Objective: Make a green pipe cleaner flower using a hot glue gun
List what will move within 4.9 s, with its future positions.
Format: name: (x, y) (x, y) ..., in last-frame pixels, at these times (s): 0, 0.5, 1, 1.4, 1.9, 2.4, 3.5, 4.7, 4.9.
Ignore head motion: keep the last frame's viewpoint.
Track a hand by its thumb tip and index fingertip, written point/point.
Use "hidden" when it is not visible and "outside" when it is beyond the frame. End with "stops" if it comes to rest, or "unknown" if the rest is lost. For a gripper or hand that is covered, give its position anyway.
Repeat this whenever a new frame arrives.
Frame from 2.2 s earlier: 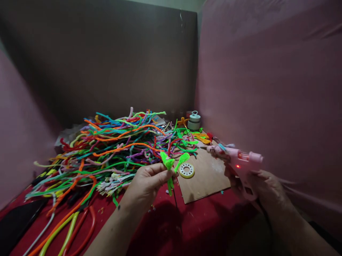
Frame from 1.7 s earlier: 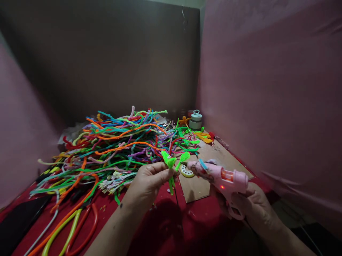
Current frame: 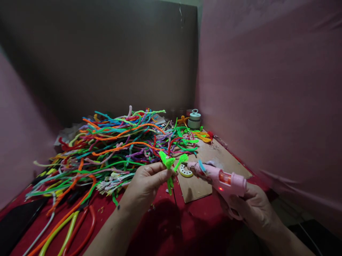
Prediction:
green pipe cleaner flower: (168, 164) (166, 163) (165, 163) (169, 171) (175, 173) (177, 174) (181, 178) (171, 164) (171, 164)
pink hot glue gun: (223, 181) (220, 167) (223, 159) (229, 160) stops
green pipe cleaner petal: (182, 159) (181, 154) (183, 153) (193, 169) (193, 173) (190, 172) (192, 177) (179, 154) (178, 154)
left hand: (174, 171)/(177, 169) (171, 168)/(173, 166) (171, 169)/(172, 167) (172, 178)/(176, 180) (178, 180)/(182, 181) (178, 181)/(183, 185) (182, 185)/(187, 193) (174, 173)/(179, 174) (175, 173)/(178, 171)
right hand: (227, 195)/(216, 198) (226, 176)/(222, 165) (221, 161)/(219, 153) (194, 176)/(194, 162) (195, 175)/(189, 174) (189, 172)/(182, 175) (184, 193)/(188, 185) (180, 179)/(179, 178) (173, 186)/(173, 188)

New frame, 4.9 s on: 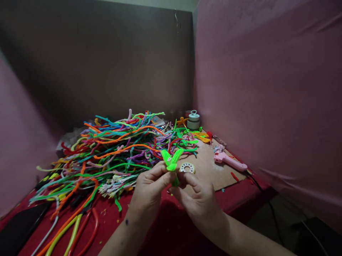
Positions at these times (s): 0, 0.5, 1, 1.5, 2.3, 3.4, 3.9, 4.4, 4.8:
green pipe cleaner flower: (172, 164) (173, 166) (177, 170) (162, 160) stops
green pipe cleaner petal: (177, 154) (182, 162) (186, 162) (169, 152) stops
left hand: (175, 173)/(178, 171) (178, 176)/(181, 175) (181, 177)/(190, 184) (170, 168)/(171, 165) (168, 166)/(168, 166) stops
right hand: (173, 186)/(173, 188) (173, 181)/(173, 196) (177, 185)/(176, 192) (182, 175)/(179, 181) (195, 132)/(197, 130) unknown

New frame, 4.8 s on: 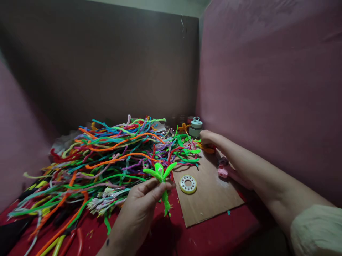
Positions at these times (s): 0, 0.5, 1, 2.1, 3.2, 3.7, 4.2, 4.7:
green pipe cleaner flower: (161, 176) (160, 175) (160, 175) (156, 174) (170, 184) (168, 184) (168, 182) (162, 179)
green pipe cleaner petal: (170, 169) (168, 166) (168, 167) (163, 162) hidden hidden hidden hidden
green pipe cleaner petal: hidden hidden hidden (184, 139) (182, 174) (184, 181) (189, 183) (183, 175)
left hand: (169, 184)/(169, 182) (166, 182)/(167, 180) (165, 183)/(165, 180) (161, 180)/(163, 178) (175, 194)/(178, 197) (175, 196)/(177, 196) (173, 193)/(175, 194) (168, 188)/(169, 188)
right hand: (199, 141)/(200, 139) (202, 140)/(203, 138) (202, 137)/(204, 137) (191, 136)/(184, 135) (188, 167)/(183, 168) (187, 179)/(190, 177) (206, 179)/(200, 174) (234, 176)/(231, 166)

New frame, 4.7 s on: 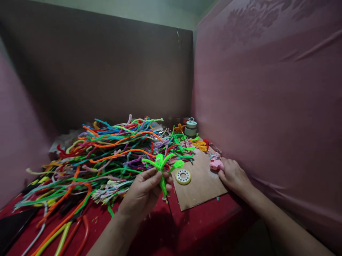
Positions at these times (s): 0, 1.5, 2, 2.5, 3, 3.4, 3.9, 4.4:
pink hot glue gun: (217, 165) (215, 176) (214, 175) (215, 176) (215, 176) (215, 176) (225, 174) (218, 169)
right hand: (223, 169)/(221, 161) (216, 190)/(209, 181) (216, 189)/(209, 181) (216, 192)/(210, 184) (217, 192)/(211, 184) (218, 193)/(210, 183) (223, 187)/(217, 172) (224, 174)/(219, 164)

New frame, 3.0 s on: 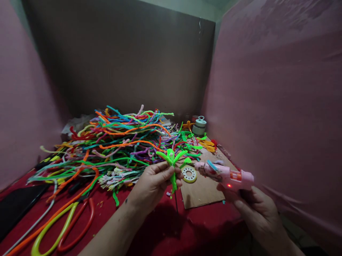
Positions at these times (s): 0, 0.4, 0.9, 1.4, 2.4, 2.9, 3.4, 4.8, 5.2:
green pipe cleaner flower: (172, 161) (172, 161) (170, 160) (170, 159) (175, 165) (183, 172) (184, 173) (187, 183) (180, 175)
pink hot glue gun: (230, 178) (230, 179) (240, 177) (226, 172) (235, 171) stops
green pipe cleaner petal: (188, 161) (188, 160) (186, 159) (187, 159) (194, 163) (194, 177) (193, 172) (196, 188) (185, 177)
left hand: (177, 169)/(178, 170) (178, 169)/(178, 170) (176, 168)/(177, 168) (174, 168)/(173, 167) (179, 172)/(182, 175) (187, 179)/(194, 182) (187, 180)/(195, 182) (189, 192)/(195, 197) (186, 186)/(188, 191)
right hand: (230, 195)/(223, 186) (230, 196)/(223, 185) (235, 191)/(230, 175) (232, 178)/(227, 166) (200, 166)/(202, 159) (200, 178)/(195, 175) (196, 176)/(193, 175) (198, 193)/(202, 197) (188, 196)/(188, 188)

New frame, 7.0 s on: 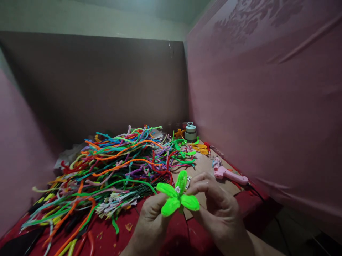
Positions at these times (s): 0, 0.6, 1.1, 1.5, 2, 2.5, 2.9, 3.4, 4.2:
green pipe cleaner flower: (178, 197) (173, 191) (156, 181) (156, 177) (156, 176) stops
green pipe cleaner petal: (190, 203) (181, 201) hidden hidden hidden hidden hidden hidden hidden
green pipe cleaner petal: hidden hidden hidden hidden hidden hidden (179, 135) (181, 137) (174, 159)
left hand: (180, 201)/(182, 215) (173, 196)/(174, 208) (164, 187)/(168, 193) (162, 182)/(166, 189) (162, 181)/(166, 189) (162, 179)/(165, 186) (161, 180)/(164, 185) (161, 178)/(164, 182) (161, 181)/(165, 182)
right hand: (189, 203)/(188, 199) (184, 201)/(182, 197) (197, 134)/(194, 133) (185, 141)/(185, 138) unknown

